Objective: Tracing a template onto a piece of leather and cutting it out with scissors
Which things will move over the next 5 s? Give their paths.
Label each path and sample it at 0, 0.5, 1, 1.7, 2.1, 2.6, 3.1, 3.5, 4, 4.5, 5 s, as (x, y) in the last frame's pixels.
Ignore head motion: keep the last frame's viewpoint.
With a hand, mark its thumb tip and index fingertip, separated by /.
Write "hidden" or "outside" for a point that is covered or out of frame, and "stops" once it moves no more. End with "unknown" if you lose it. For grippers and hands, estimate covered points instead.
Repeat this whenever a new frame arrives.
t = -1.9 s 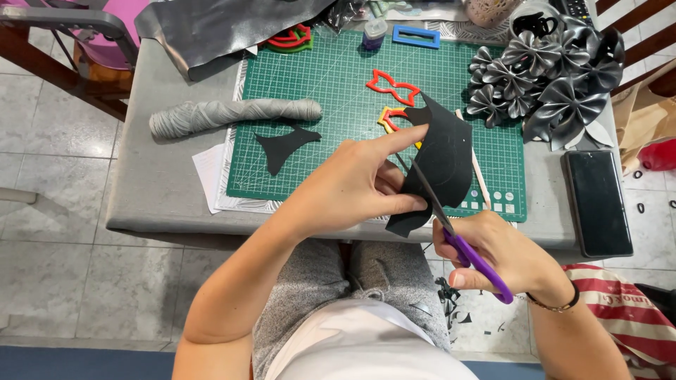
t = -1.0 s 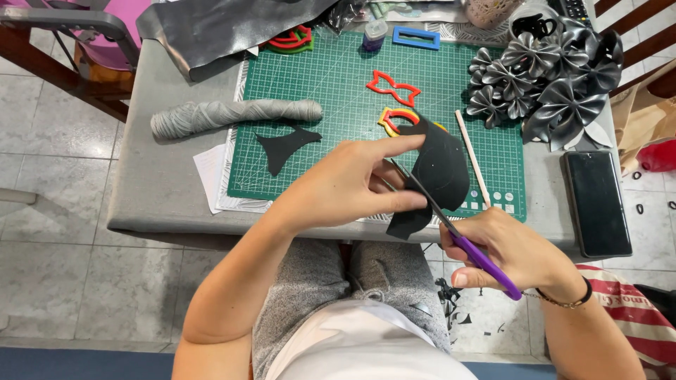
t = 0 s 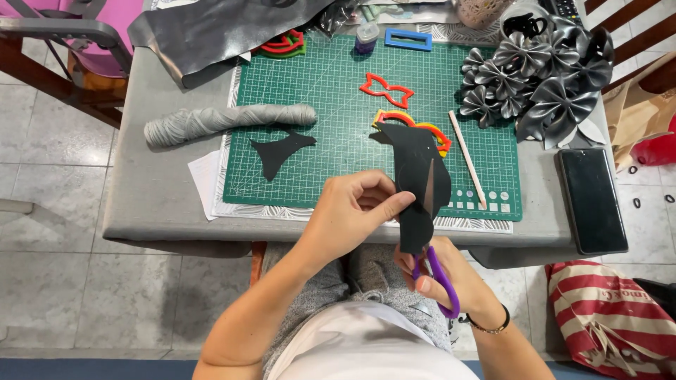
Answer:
left hand: (410, 198)/(395, 210) (405, 198)/(389, 212) (408, 204)/(392, 218) (412, 186)/(408, 161) (416, 197)/(403, 161) (414, 200)/(397, 179) (418, 197)/(401, 164) (419, 197)/(399, 161) (420, 205)/(407, 151) (417, 202)/(403, 147) (420, 206)/(411, 150)
right hand: (418, 283)/(415, 271) (407, 280)/(418, 274) (409, 281)/(408, 274) (408, 278)/(418, 273) (418, 278)/(406, 264) (426, 280)/(407, 264) (414, 278)/(404, 257) (416, 277)/(414, 263) (422, 284)/(419, 269) (419, 283)/(420, 281) (423, 288)/(426, 279)

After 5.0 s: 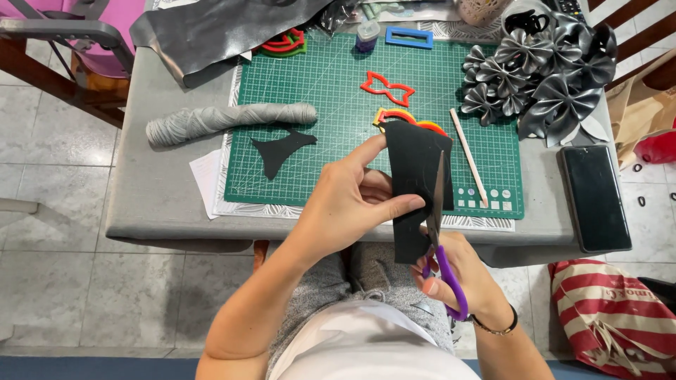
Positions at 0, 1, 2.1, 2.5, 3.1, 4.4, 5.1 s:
purple-handled scissors: (436, 241) (440, 244) (446, 241) (450, 244) (448, 241) (436, 235) (440, 230)
black leather piece with traced outline: (418, 182) (428, 185) (441, 188) (443, 191) (441, 191) (438, 185) (438, 193)
left hand: (421, 203)/(413, 147) (421, 211)/(416, 137) (426, 217)/(445, 137) (426, 221)/(450, 142) (420, 207)/(434, 144) (427, 210)/(408, 181) (412, 190)/(413, 189)
right hand: (425, 285)/(428, 276) (429, 289)/(439, 275) (438, 290)/(448, 275) (441, 293)/(459, 276) (440, 291)/(456, 277) (411, 270)/(419, 268) (424, 276)/(435, 264)

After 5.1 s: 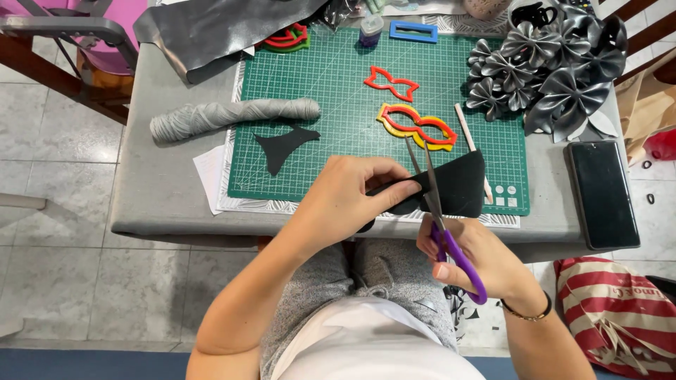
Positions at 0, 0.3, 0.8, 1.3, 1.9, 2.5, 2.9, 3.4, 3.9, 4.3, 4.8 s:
purple-handled scissors: (441, 226) (441, 224) (444, 226) (435, 214) (432, 226) (446, 219) (444, 218) (448, 221) (444, 223) (433, 222) (434, 223)
black leather piece with traced outline: (439, 188) (439, 188) (437, 188) (415, 179) (408, 150) (420, 149) (421, 150) (424, 151) (418, 153) (416, 164) (416, 167)
left hand: (413, 185)/(415, 185) (413, 185)/(416, 186) (418, 186)/(418, 186) (435, 213)/(420, 188) (407, 159)/(407, 162) (415, 175)/(417, 175) (414, 178)/(418, 177) (418, 180)/(420, 179) (425, 173)/(421, 183) (421, 182)/(417, 195) (418, 185)/(411, 200)
right hand: (425, 272)/(437, 260) (424, 273)/(440, 259) (427, 269)/(448, 263) (402, 252)/(420, 253) (419, 267)/(428, 263) (430, 268)/(438, 253) (428, 271)/(438, 251) (426, 271)/(445, 258) (425, 272)/(438, 259) (421, 275)/(403, 256) (422, 272)/(407, 259)

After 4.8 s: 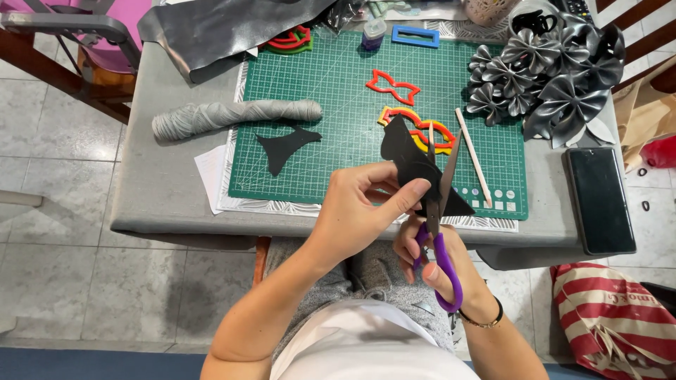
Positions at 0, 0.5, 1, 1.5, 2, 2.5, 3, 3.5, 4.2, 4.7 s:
black leather piece with traced outline: (417, 169) (414, 159) (411, 155) (412, 155) (414, 154) (418, 157) (425, 163) (425, 169) (423, 178) (431, 178)
left hand: (419, 187)/(412, 201) (420, 178)/(410, 159) (416, 181)/(399, 147) (411, 183)/(388, 134) (415, 185)/(394, 118) (420, 189)/(399, 121) (422, 195)/(420, 115) (421, 197)/(425, 117) (420, 203)/(430, 124) (416, 188)/(394, 165)
right hand: (422, 273)/(406, 260) (411, 275)/(407, 261) (415, 273)/(410, 260) (415, 276)/(405, 253) (420, 266)/(430, 261) (427, 273)/(426, 256) (433, 281)/(427, 256) (433, 278)/(441, 263) stops

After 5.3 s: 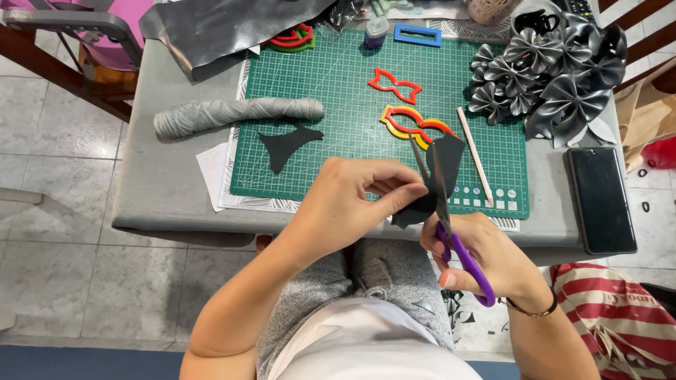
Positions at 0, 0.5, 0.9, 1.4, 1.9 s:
purple-handled scissors: (446, 226) (446, 225) (442, 224) (435, 216) (433, 218)
black leather piece with traced outline: (435, 182) (435, 180) (425, 172) stops
left hand: (418, 188)/(427, 187) (414, 188)/(424, 186) (412, 178)/(418, 176) (420, 184)/(419, 177) (417, 187)/(412, 189)
right hand: (435, 282)/(439, 259) (430, 278)/(448, 260) (424, 275)/(439, 258) (415, 274)/(418, 252) (422, 268)/(418, 249)

